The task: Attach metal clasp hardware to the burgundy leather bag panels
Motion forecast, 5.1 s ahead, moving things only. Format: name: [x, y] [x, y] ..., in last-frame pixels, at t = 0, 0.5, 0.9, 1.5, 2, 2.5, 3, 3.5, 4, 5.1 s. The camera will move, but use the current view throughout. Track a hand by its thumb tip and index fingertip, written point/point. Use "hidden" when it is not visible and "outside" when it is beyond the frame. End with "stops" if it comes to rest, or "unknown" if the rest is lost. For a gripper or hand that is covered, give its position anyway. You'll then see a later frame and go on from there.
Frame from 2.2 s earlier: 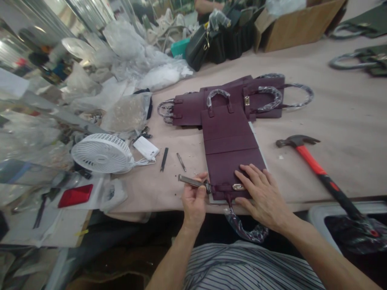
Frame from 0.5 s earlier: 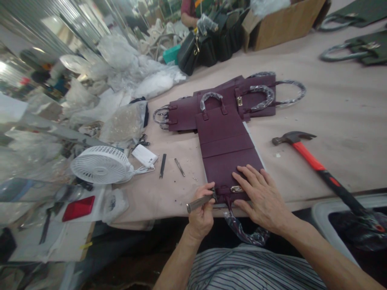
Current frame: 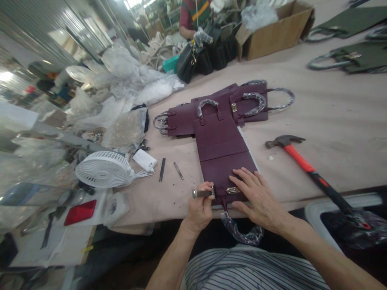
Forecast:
red and black claw hammer: [306, 167] [305, 164] [315, 160] [289, 204] [312, 163] [312, 163] [312, 163] [312, 163] [312, 163] [306, 169]
two-pronged metal punch: [203, 193] [211, 188] [215, 185] [214, 188] [213, 190] [195, 183] [239, 175] [242, 177] [245, 179] [255, 181]
left hand: [210, 195]/[213, 191] [213, 194]/[217, 189] [215, 194]/[219, 193] [214, 194]/[219, 192] [215, 194]/[219, 189] [207, 184]/[207, 181] [249, 182]/[249, 178] [250, 183]/[252, 179] [253, 184]/[254, 182] [258, 188]/[261, 185]
right hand: [235, 195]/[230, 177] [304, 170]/[315, 178] [295, 187]/[296, 191] [289, 214]/[307, 222] [276, 180]/[275, 163] [257, 191]/[253, 175] [265, 197]/[264, 175] [264, 197]/[263, 176] [269, 199]/[265, 180] [311, 182]/[309, 179]

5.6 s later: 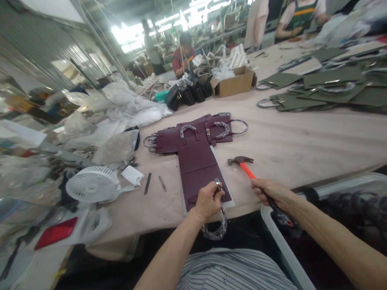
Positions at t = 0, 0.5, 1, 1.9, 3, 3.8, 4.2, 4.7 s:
red and black claw hammer: [252, 177] [259, 186] [269, 197] [251, 176] stops
two-pronged metal punch: [218, 184] [222, 186] [223, 186] [159, 173] [151, 192] stops
left hand: [221, 192]/[223, 189] [222, 193]/[224, 190] [222, 193]/[226, 191] [169, 177]/[170, 182] [152, 176]/[152, 177] [196, 203]/[195, 200] [200, 210]/[198, 204] [192, 214]/[194, 211]

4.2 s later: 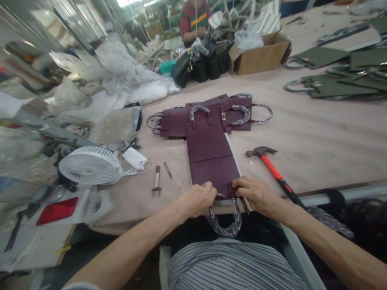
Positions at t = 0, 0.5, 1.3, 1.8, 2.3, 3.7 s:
flat dark metal chisel: hidden hidden [186, 183] [187, 189] [200, 184] [207, 190]
left hand: [211, 204]/[209, 197] [204, 209]/[205, 205] [192, 181]/[190, 180] [195, 192]/[190, 189] [208, 186]/[207, 185] [213, 191]/[213, 188]
right hand: [242, 192]/[236, 199] [243, 194]/[230, 196] [239, 184]/[233, 178] stops

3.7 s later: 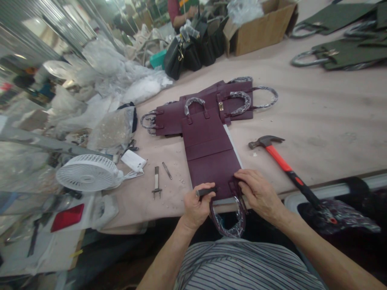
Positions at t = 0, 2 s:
red and black claw hammer: [284, 165] [259, 210]
flat dark metal chisel: [206, 191] [215, 188]
left hand: [212, 191]/[211, 188] [217, 189]/[220, 188]
right hand: [242, 182]/[234, 177] [272, 218]/[288, 225]

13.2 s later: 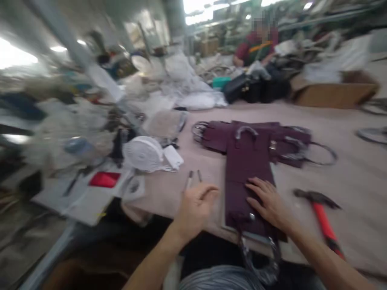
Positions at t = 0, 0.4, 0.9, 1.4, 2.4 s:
flat dark metal chisel: [252, 218] [252, 218] [260, 224] [257, 225] [262, 224]
left hand: [218, 197]/[219, 196] [233, 224]/[235, 209] [258, 228]/[260, 224] [254, 228]/[256, 226] [259, 226]/[259, 224]

